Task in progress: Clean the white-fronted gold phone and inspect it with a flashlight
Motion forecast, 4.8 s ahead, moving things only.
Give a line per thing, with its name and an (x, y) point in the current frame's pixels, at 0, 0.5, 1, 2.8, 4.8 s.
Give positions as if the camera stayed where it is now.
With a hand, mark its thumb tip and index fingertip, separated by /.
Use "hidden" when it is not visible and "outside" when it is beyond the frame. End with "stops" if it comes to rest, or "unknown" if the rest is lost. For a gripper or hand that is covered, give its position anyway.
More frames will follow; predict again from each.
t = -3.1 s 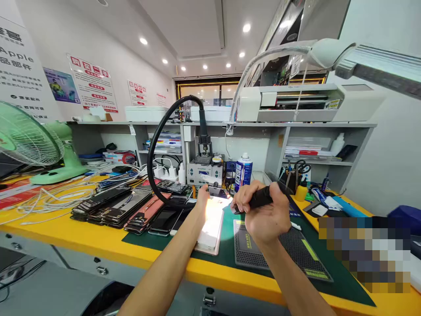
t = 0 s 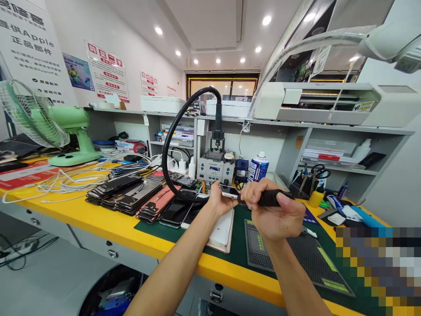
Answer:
black flashlight with wrist strap: (266, 198) (267, 196) (260, 184) (263, 189) (255, 183)
right hand: (278, 194)/(260, 204) (279, 191)/(259, 200) (255, 184)/(253, 177) (252, 181)/(252, 191) (257, 176)/(251, 176)

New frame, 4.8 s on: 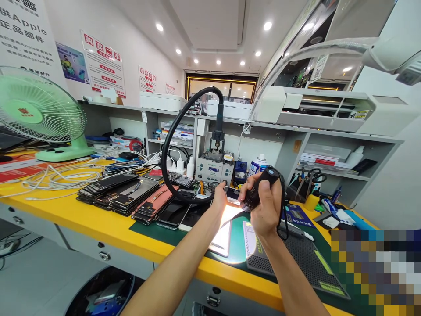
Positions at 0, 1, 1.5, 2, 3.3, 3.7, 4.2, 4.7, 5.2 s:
white-fronted gold phone: (234, 197) (237, 197) (237, 196) (237, 196) (237, 197) (238, 197) (238, 197) (244, 195) (248, 199)
black flashlight with wrist strap: (261, 186) (289, 203) (312, 217) (304, 212) (267, 195) (272, 192) (268, 191) (283, 186) (295, 198)
left hand: (232, 179)/(238, 181) (229, 183)/(242, 185) (230, 183)/(243, 186) (230, 182)/(245, 185) (230, 181)/(244, 182) (230, 182)/(244, 185) (229, 180)/(241, 187) (242, 179)/(254, 183) (243, 182)/(254, 187)

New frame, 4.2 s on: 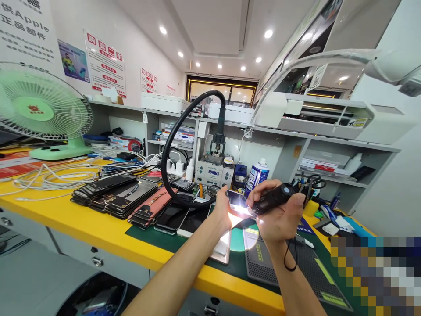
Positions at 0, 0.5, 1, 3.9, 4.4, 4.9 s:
white-fronted gold phone: (238, 202) (245, 200) (249, 204) (243, 207) stops
black flashlight with wrist strap: (272, 198) (286, 193) (297, 205) (283, 214) (277, 213) (279, 208)
left hand: (230, 184)/(242, 191) (243, 184)/(256, 189) (244, 187)/(255, 192) (240, 189)/(245, 193) (243, 191)/(252, 197) (245, 194)/(252, 198)
right hand: (301, 192)/(261, 194) (292, 170)/(267, 188) (287, 197)/(274, 193) (278, 201)/(273, 210) (275, 202)/(266, 209) (279, 198)/(264, 197)

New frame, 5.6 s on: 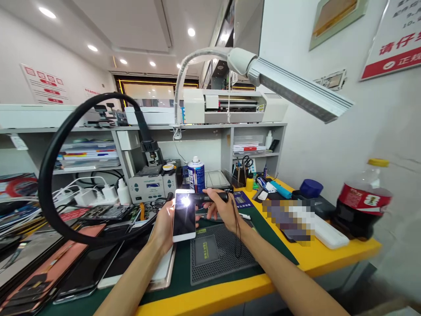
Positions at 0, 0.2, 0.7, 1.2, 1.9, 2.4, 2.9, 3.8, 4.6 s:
white-fronted gold phone: (184, 215) (183, 215) (184, 215) (184, 215) (183, 214) (184, 214) (181, 211) (180, 211) (178, 209)
left hand: (181, 201)/(193, 201) (179, 202)/(191, 200) (179, 201)/(191, 200) (180, 200)/(193, 201) (179, 199)/(192, 201) (179, 199)/(193, 201) (174, 199)/(189, 199) (174, 198)/(187, 196) (172, 200)/(181, 194)

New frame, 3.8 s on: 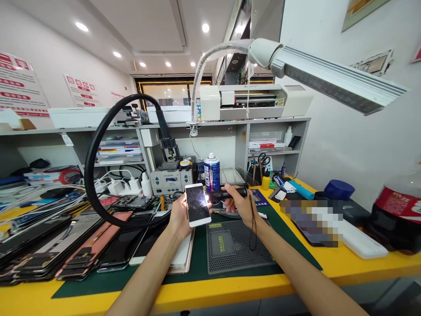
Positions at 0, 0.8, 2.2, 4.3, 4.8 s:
left hand: (192, 192)/(203, 191) (190, 193)/(198, 188) (188, 188)/(195, 195) (197, 194)/(201, 194) (198, 192)/(203, 193)

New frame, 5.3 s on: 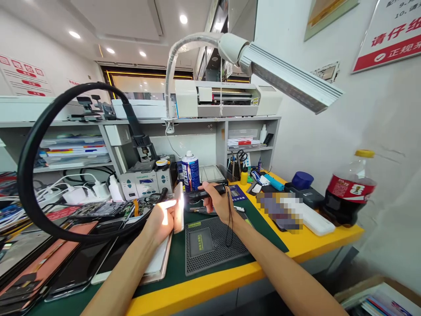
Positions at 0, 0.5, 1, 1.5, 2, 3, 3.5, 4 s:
white-fronted gold phone: (179, 207) (179, 211) (181, 210) (181, 206) (182, 199) (178, 206) (177, 207) hidden
black flashlight with wrist strap: (206, 193) (205, 193) (206, 192) (210, 189) (213, 188) (209, 192) (203, 197) (195, 207)
left hand: (178, 203)/(180, 197) (182, 199)/(183, 195) (185, 206)/(184, 194) (180, 202)/(178, 191) (180, 195)/(178, 195) (177, 198)/(174, 192) (175, 194)/(184, 193) unknown
right hand: (204, 182)/(197, 190) (206, 181)/(197, 188) (207, 180)/(200, 188) (211, 179)/(204, 186) (213, 179)/(206, 183) (210, 183)/(203, 186) (200, 189)/(196, 193) (191, 199)/(186, 204)

